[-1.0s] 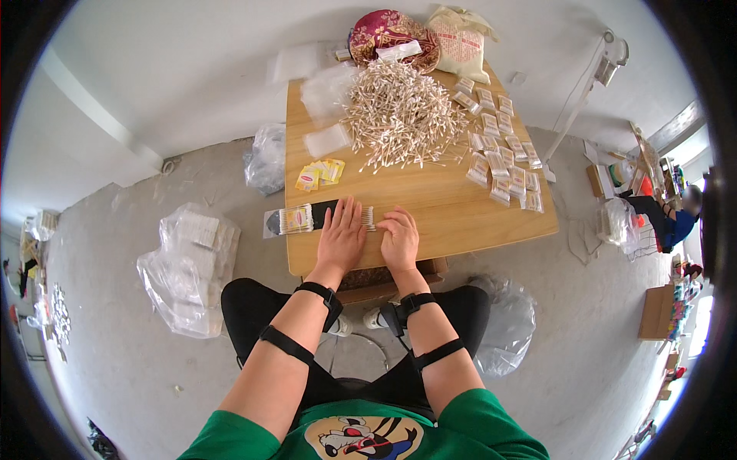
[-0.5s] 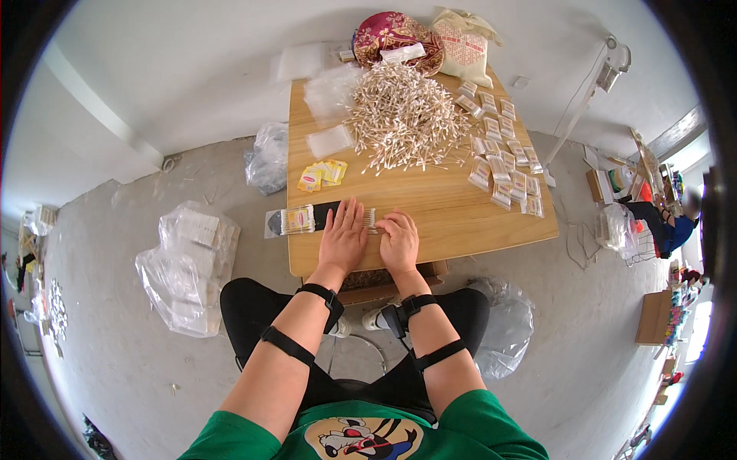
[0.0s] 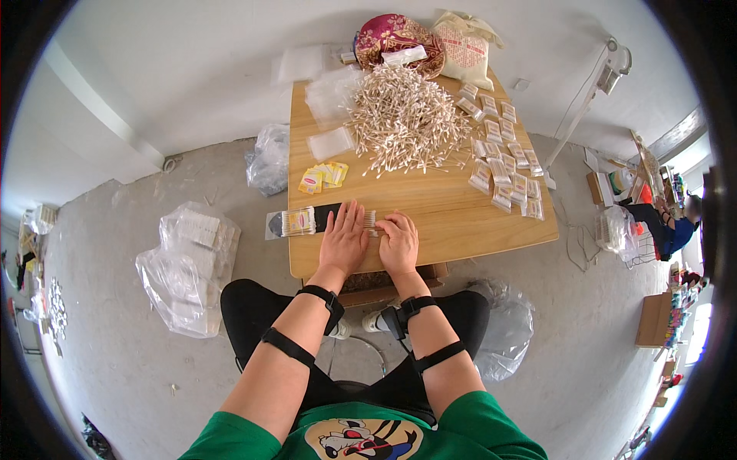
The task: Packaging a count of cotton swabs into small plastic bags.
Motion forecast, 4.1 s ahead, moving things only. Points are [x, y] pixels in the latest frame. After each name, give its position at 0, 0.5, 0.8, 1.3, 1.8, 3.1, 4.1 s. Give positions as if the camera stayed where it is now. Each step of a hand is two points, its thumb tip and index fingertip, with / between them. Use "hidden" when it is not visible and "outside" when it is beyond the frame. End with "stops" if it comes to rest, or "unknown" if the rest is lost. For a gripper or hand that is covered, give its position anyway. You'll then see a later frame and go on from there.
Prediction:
bunch of cotton swabs: [368, 223] [369, 224] [369, 223] [371, 223] hidden [322, 219] [302, 222]
right hand: [387, 232]/[379, 225] [386, 231]/[379, 222] [386, 231]/[380, 222] [385, 231]/[381, 217] [372, 231]/[372, 205] [329, 229]/[330, 202] [312, 198]/[314, 187]

